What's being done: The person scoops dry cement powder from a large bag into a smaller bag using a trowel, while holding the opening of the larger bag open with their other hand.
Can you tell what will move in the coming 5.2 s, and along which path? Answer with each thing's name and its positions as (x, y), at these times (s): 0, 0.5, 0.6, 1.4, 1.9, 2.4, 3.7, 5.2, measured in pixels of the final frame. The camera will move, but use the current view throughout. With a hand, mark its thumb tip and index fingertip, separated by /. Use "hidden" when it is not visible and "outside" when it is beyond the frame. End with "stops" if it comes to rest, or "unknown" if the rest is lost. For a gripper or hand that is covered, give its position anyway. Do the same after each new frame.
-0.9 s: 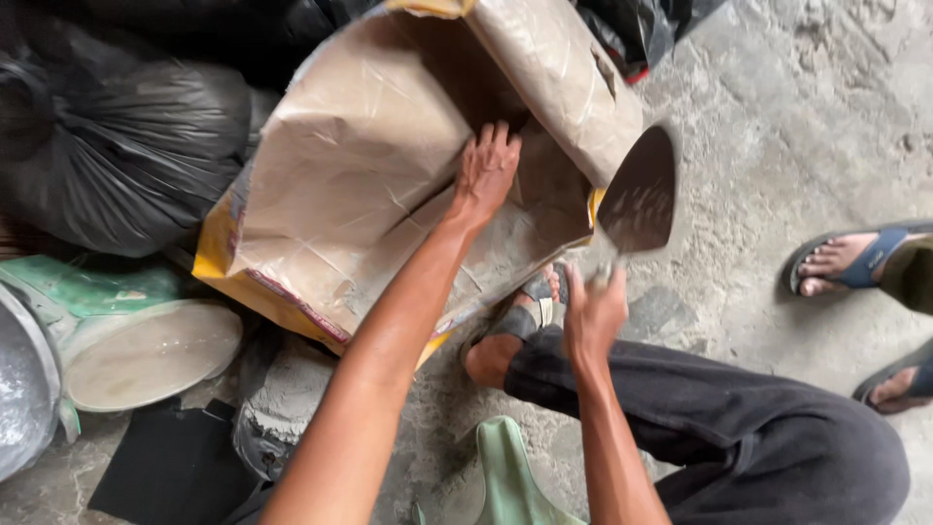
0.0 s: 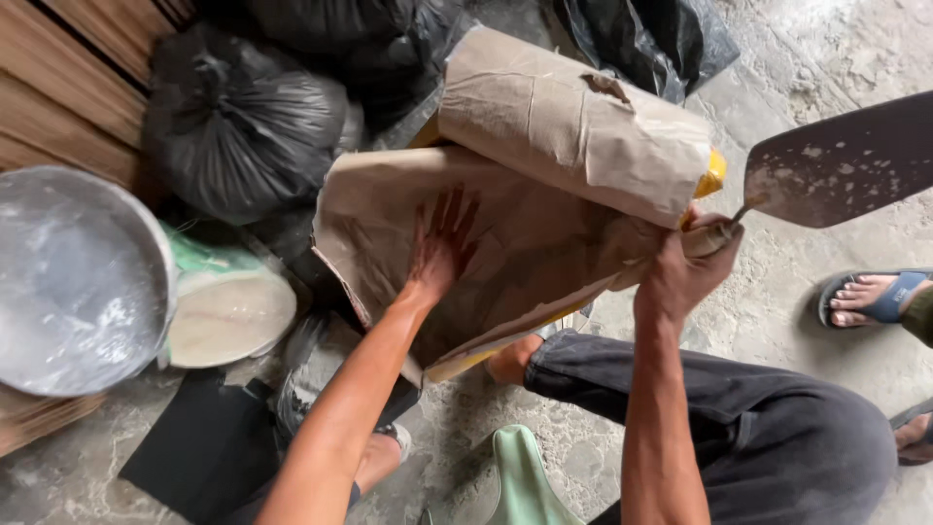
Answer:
large brown and yellow paper cement bag: (518, 197) (542, 198) (544, 199) (561, 185) (571, 181) (560, 192) (471, 141) (485, 198)
metal trowel with wooden handle: (809, 178) (795, 210) (790, 207) (712, 304) (709, 307) (701, 302) (549, 225) (513, 260)
left hand: (478, 243)/(480, 200) (437, 200)/(446, 177) (437, 196)/(447, 174) (415, 210)/(426, 207) (422, 209)/(431, 204) (436, 230)/(441, 231) (475, 217)/(472, 216) (451, 337)/(446, 334)
right hand: (663, 219)/(694, 215) (685, 258)/(719, 230) (682, 260)/(728, 225) (739, 255)/(771, 214) (734, 260)/(765, 217) (744, 244)/(726, 216) (569, 277)/(584, 269) (548, 285)/(563, 284)

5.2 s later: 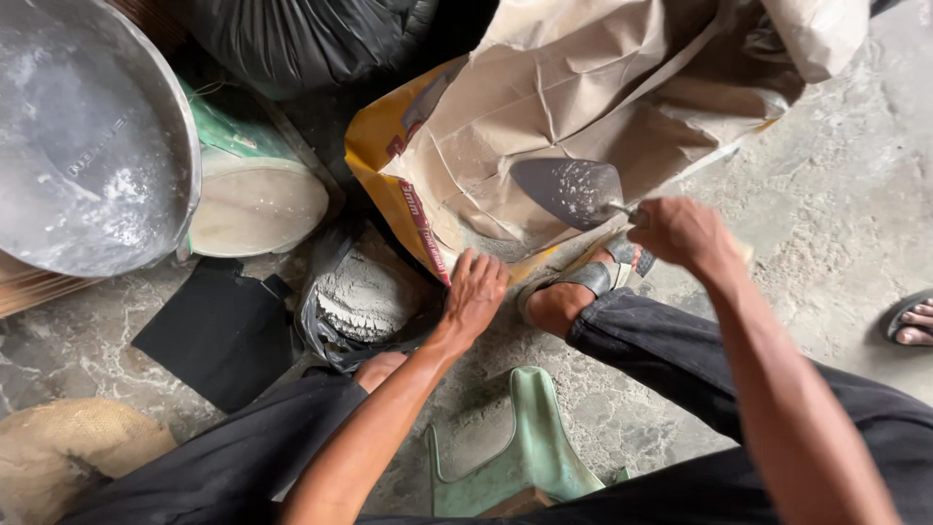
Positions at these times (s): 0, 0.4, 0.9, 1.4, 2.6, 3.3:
large brown and yellow paper cement bag: (583, 117) (584, 122) (586, 122) (584, 124) (588, 98) (588, 126)
metal trowel with wooden handle: (595, 201) (535, 227) (528, 217) (565, 208) (579, 181) (565, 197)
left hand: (505, 276)/(500, 271) (505, 280)/(500, 280) (495, 285)/(498, 283) (516, 309)/(517, 303) (510, 299)/(506, 316) (532, 279)/(512, 279)
right hand: (632, 239)/(648, 240) (513, 271)/(527, 297) (515, 271)/(519, 282) (569, 265)/(591, 267) (619, 244)/(621, 225) (610, 226)/(617, 222)

